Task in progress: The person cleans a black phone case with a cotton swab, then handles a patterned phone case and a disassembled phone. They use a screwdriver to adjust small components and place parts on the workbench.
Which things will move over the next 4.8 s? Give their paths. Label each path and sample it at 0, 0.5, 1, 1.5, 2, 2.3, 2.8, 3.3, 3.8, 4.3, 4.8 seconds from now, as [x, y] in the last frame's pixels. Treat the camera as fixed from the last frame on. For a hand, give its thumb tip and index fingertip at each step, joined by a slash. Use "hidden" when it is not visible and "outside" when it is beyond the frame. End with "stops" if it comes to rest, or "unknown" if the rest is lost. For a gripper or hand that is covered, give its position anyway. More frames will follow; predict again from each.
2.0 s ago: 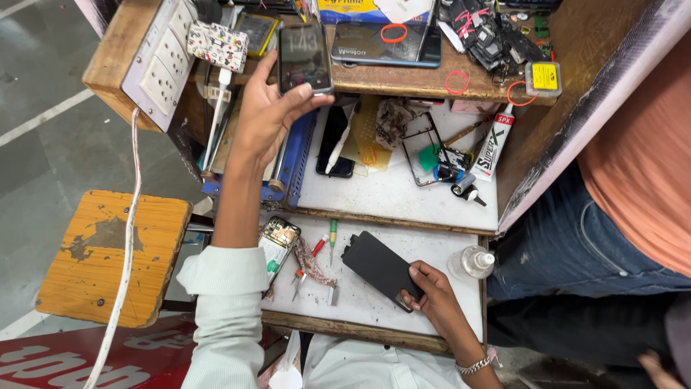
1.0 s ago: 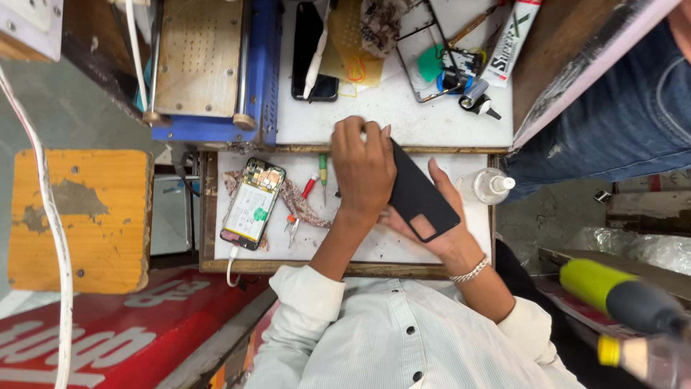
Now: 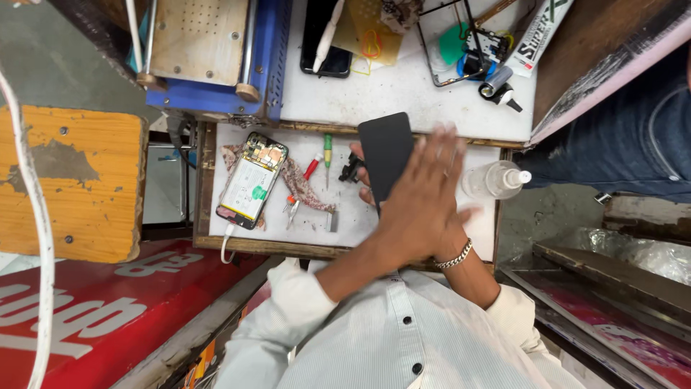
phone back cover, maroon patterned with black inside: [387, 158] [390, 151] [405, 191] [415, 203] [422, 196] [396, 192] [394, 215] [462, 165] [470, 127] [439, 119] [439, 121]
thin dark phone frame: [450, 41] [450, 41] [446, 26] [452, 18] [410, 30] [411, 40] [402, 50] [431, 74] [445, 109] [429, 110] [440, 114]
left hand: [480, 214]/[461, 145] [480, 213]/[459, 142] [437, 97]/[435, 83] [416, 79]/[412, 70] [358, 74]/[364, 74] [347, 94]/[354, 93] [351, 107]/[360, 104] [377, 143]/[382, 140] [395, 172]/[399, 172] [403, 188]/[391, 150] [420, 186]/[408, 141]
right hand: [418, 148]/[377, 136] [442, 143]/[379, 136] [410, 184]/[385, 178] [417, 195]/[389, 186] [444, 174]/[390, 175] [403, 206]/[397, 195] [419, 228]/[414, 190] [497, 136]/[478, 141] [513, 93]/[492, 78] [472, 85]/[454, 54] [461, 101]/[454, 66]

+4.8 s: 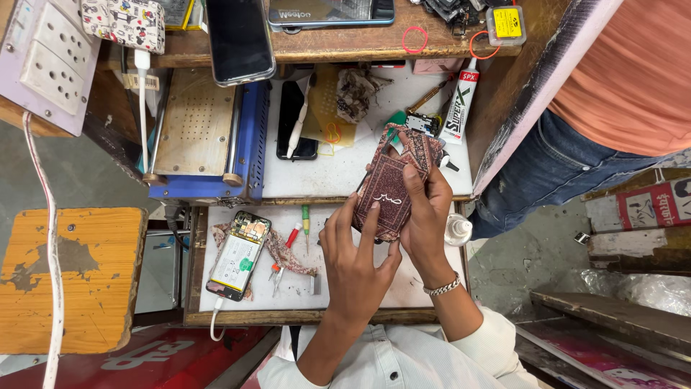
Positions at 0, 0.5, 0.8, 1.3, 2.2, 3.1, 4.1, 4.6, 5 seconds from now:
phone back cover, maroon patterned with black inside: [396, 185] [324, 184] [281, 193] [299, 188] [377, 201] [389, 196] [385, 198] [352, 209] [316, 232]
thin dark phone frame: [390, 179] [393, 188] [369, 202] [379, 205] [379, 199] [389, 196] [385, 198] [352, 209] [316, 232]
left hand: [393, 243]/[373, 204] [331, 259]/[329, 204] [292, 240]/[319, 194] [300, 208]/[341, 186] [388, 248]/[380, 218] [371, 248]/[349, 218] [386, 265]/[381, 238] [322, 245]/[321, 233] [274, 254]/[287, 248]
right hand: [409, 168]/[400, 142] [402, 182]/[442, 129] [403, 191]/[404, 137] [435, 153]/[401, 143] [410, 178]/[402, 154] [424, 162]/[414, 146] [406, 175]/[416, 148] [403, 189]/[393, 178] [374, 217]/[364, 217]

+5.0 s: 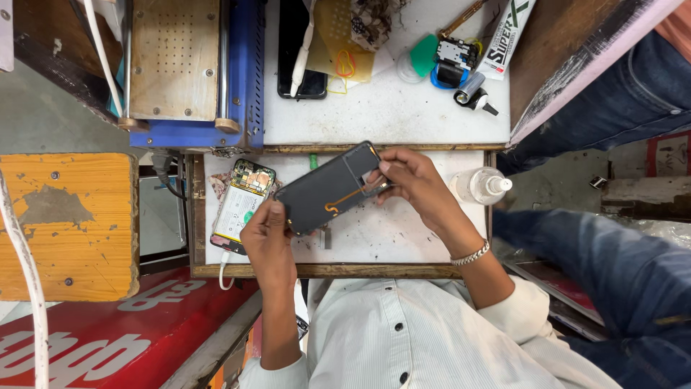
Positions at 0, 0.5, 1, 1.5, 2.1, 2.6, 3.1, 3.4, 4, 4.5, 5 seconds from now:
phone back cover, maroon patterned with black inside: [329, 189] [371, 128] [403, 78] stops
thin dark phone frame: [329, 189] [371, 128] [403, 78] stops
black and silver motherboard cover plate: [455, 56] [455, 56] [455, 56] [456, 59] [412, 111] [386, 191] [404, 186] [417, 183] [414, 195] [426, 208] [413, 211]
white toothbrush: [302, 53] [302, 53] [302, 53] [302, 53] [302, 53] [310, 27] [302, 19] [363, 145] [389, 200] [368, 195] [384, 196]
left hand: [280, 204]/[293, 196] [327, 176]/[332, 174] [346, 142]/[330, 124] [443, 49]/[486, 14] [400, 106]/[399, 73] [313, 48]/[293, 21] [307, 42]/[295, 45] [349, 172]/[353, 148] [363, 226]/[380, 192] [352, 226]/[371, 195] [356, 228]/[382, 200]
right hand: [388, 164]/[376, 164] [423, 139]/[400, 129] [384, 106]/[388, 91] [376, 153]/[396, 112] [420, 161]/[437, 127] [398, 185]/[396, 183] [411, 185]/[401, 177] [410, 184]/[415, 168] [412, 193]/[408, 188] [421, 206]/[422, 202] [411, 213]/[409, 206]

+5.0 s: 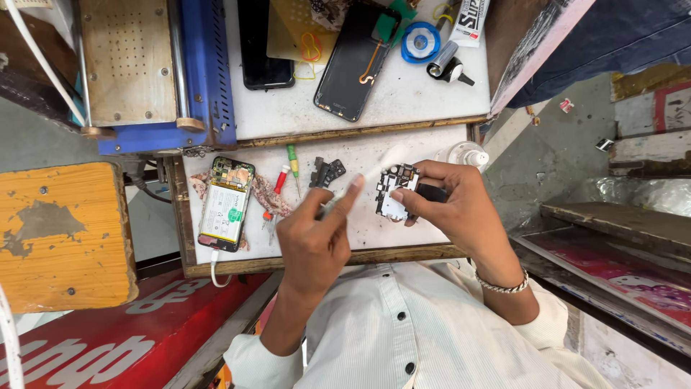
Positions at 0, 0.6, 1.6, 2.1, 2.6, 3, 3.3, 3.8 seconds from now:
black and silver motherboard cover plate: [398, 193] [402, 174] [401, 166] [398, 167] [401, 166] [389, 178] [392, 178] [384, 180]
white toothbrush: [362, 182] [339, 166] [362, 193] [331, 174] [350, 191] [355, 203] [359, 199] [341, 194]
left hand: [342, 216]/[363, 186] [380, 193]/[383, 185] [358, 209]/[358, 181] [336, 215]/[341, 179] [340, 225]/[347, 194] [343, 225]/[349, 190] [342, 222]/[347, 189] [333, 221]/[339, 187]
right hand: [397, 196]/[395, 189] [395, 185]/[400, 190] [407, 171]/[400, 144] [404, 170]/[398, 149] [400, 171]/[396, 142] [392, 180]/[396, 159] [396, 181]/[406, 164] [389, 182]/[387, 175]

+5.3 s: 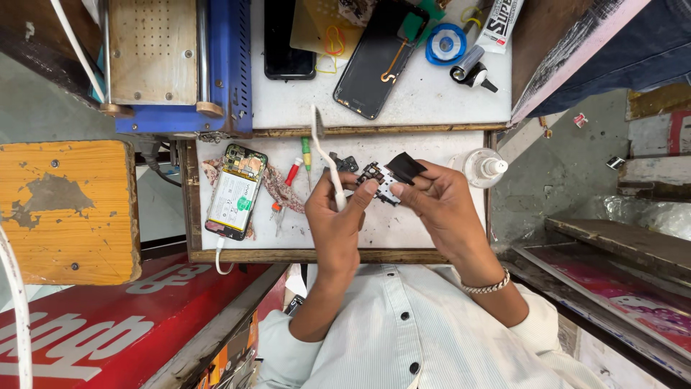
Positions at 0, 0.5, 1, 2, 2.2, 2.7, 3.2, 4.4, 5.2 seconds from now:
black and silver motherboard cover plate: [388, 179] [394, 172] [397, 167] [395, 160] [398, 162] [393, 161] [402, 165] [398, 157] [382, 172]
white toothbrush: [329, 164] [359, 182] [374, 189] [357, 186] [387, 204] [364, 184] [382, 209] [332, 204] [347, 175]
left hand: [367, 185]/[358, 181] [345, 221]/[359, 180] [339, 221]/[360, 178] [342, 232]/[360, 188] [355, 236]/[377, 192] [351, 229]/[369, 187] [357, 247]/[386, 206] [317, 229]/[336, 197] [326, 202]/[341, 169]
right hand: [394, 189]/[391, 172] [401, 177]/[396, 153] [407, 175]/[403, 157] [410, 169]/[404, 160] [422, 179]/[405, 156] [421, 155]/[405, 166] [408, 165]/[402, 162] [399, 160]/[394, 152] [380, 170]/[377, 164]

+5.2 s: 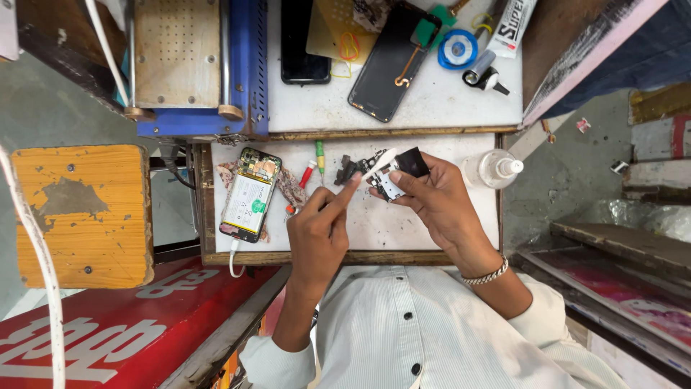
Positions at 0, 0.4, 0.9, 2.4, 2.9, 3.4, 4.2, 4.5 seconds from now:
black and silver motherboard cover plate: [393, 175] [394, 177] [403, 172] [393, 183] [400, 180] [395, 69] [376, 76] [387, 85]
white toothbrush: [358, 178] [354, 178] [361, 198] [333, 182] [336, 162] [309, 161] [438, 123] [435, 137]
left hand: [337, 205]/[354, 172] [336, 208]/[352, 175] [329, 218]/[345, 186] [372, 201]/[364, 169] [383, 175]/[378, 168] [342, 171]/[340, 169] [371, 132]/[359, 117] [372, 95]/[363, 69]
right hand: [391, 172]/[388, 167] [394, 175]/[389, 171] [404, 169]/[400, 162] [410, 182]/[411, 161] [420, 180]/[422, 167] [388, 94]/[392, 88] [429, 138]/[421, 140] [419, 160]/[431, 122]

